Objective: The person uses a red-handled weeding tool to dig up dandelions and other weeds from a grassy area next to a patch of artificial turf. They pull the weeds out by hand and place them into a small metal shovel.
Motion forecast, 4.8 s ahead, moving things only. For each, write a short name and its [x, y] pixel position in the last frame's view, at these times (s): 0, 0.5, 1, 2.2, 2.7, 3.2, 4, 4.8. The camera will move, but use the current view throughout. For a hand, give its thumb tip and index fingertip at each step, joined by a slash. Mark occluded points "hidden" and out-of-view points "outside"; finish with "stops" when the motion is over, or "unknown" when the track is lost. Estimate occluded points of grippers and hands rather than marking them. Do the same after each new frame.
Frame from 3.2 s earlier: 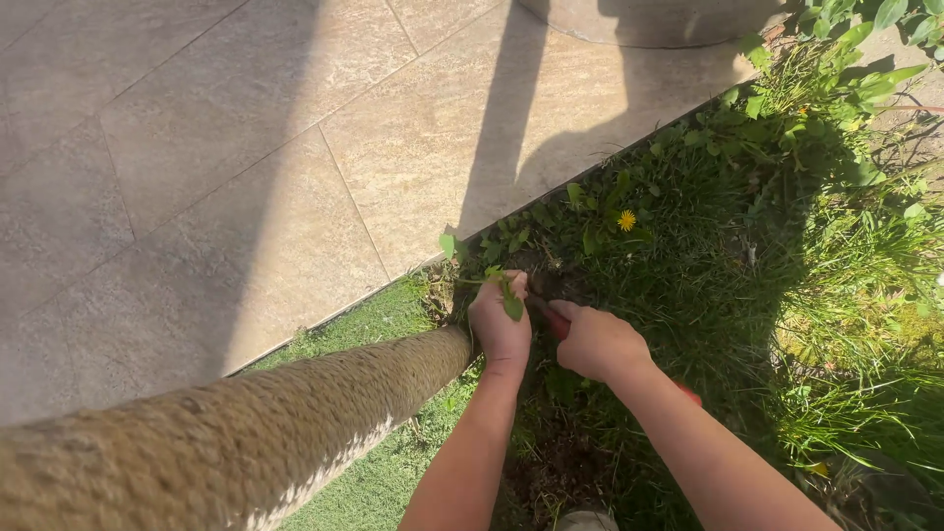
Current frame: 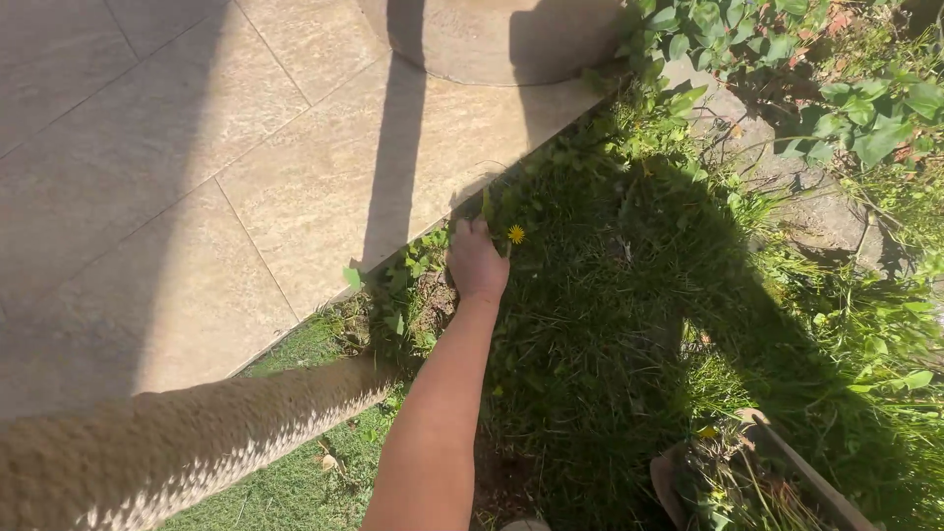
red-handled weeding tool: hidden hidden [756, 457] [566, 294] [549, 298] [530, 287] [547, 297] [572, 369]
dandelion plant with yellow flower: [504, 232] [504, 232] [504, 232] [495, 238] [487, 238] [487, 238] [492, 243] [480, 280]
left hand: [505, 242]/[483, 228] [517, 257]/[506, 229] [516, 227]/[495, 249] [494, 244]/[481, 263] [492, 256]/[482, 247] [493, 254]/[483, 246] [499, 255]/[491, 263] [487, 281]/[477, 291]

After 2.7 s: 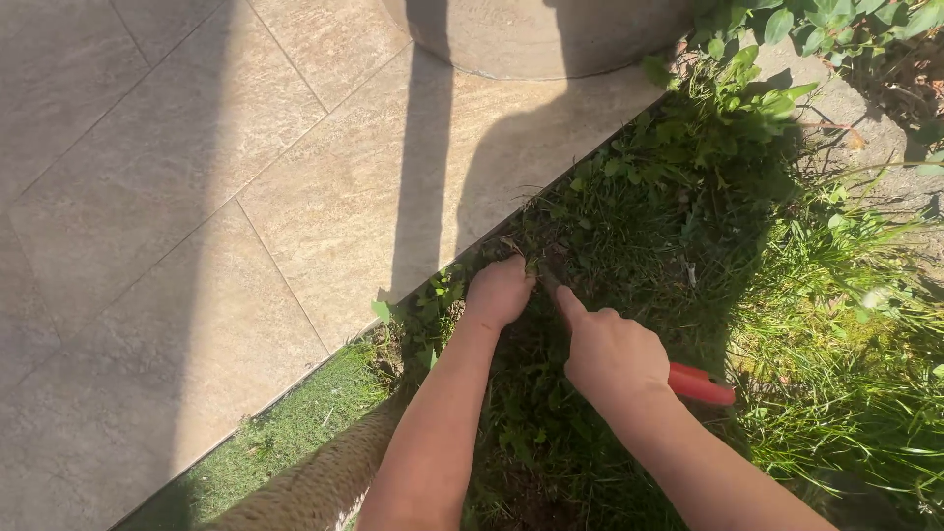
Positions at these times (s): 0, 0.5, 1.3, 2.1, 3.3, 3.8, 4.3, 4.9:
red-handled weeding tool: [597, 333] [575, 320] [595, 334] [625, 421] hidden hidden outside [597, 342]
dandelion plant with yellow flower: [525, 265] [525, 263] [530, 267] [517, 305] outside outside hidden hidden
left hand: [530, 277]/[519, 262] [532, 275]/[520, 262] [539, 275]/[529, 281] [525, 301]/[514, 311] outside outside [498, 313]/[460, 290] [467, 284]/[472, 284]
right hand: [591, 347]/[567, 295] [574, 350]/[567, 292] [590, 352]/[578, 288] [635, 469]/[615, 372] unknown

